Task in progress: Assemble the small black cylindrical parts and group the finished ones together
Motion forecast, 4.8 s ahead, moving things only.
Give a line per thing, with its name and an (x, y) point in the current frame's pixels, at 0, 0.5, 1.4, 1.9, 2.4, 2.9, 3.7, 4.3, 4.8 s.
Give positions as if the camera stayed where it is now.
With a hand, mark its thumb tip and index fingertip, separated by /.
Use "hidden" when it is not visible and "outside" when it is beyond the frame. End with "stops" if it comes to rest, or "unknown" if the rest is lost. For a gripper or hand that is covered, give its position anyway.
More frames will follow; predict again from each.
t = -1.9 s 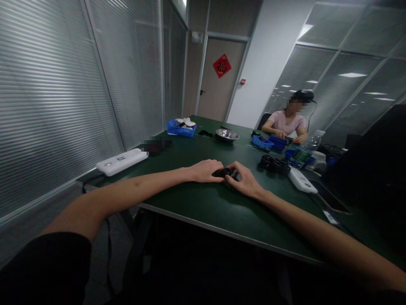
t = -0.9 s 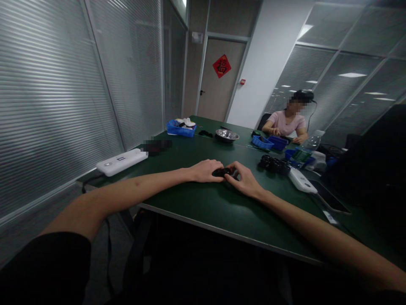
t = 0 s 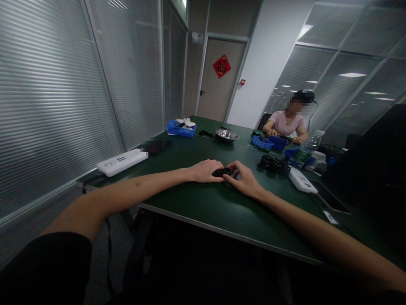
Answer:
right hand: (225, 176)/(227, 171) (224, 177)/(225, 169) (227, 176)/(225, 169) (227, 176)/(224, 167) (227, 176)/(225, 166) (227, 177)/(225, 164) stops

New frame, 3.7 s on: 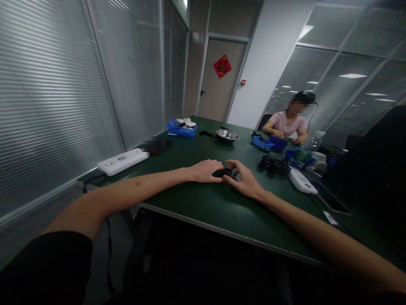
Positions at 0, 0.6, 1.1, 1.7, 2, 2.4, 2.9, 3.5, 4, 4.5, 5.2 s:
right hand: (226, 177)/(226, 162) (225, 177)/(226, 161) (226, 177)/(225, 162) (226, 177)/(226, 161) (227, 177)/(225, 162) (225, 176)/(229, 171) stops

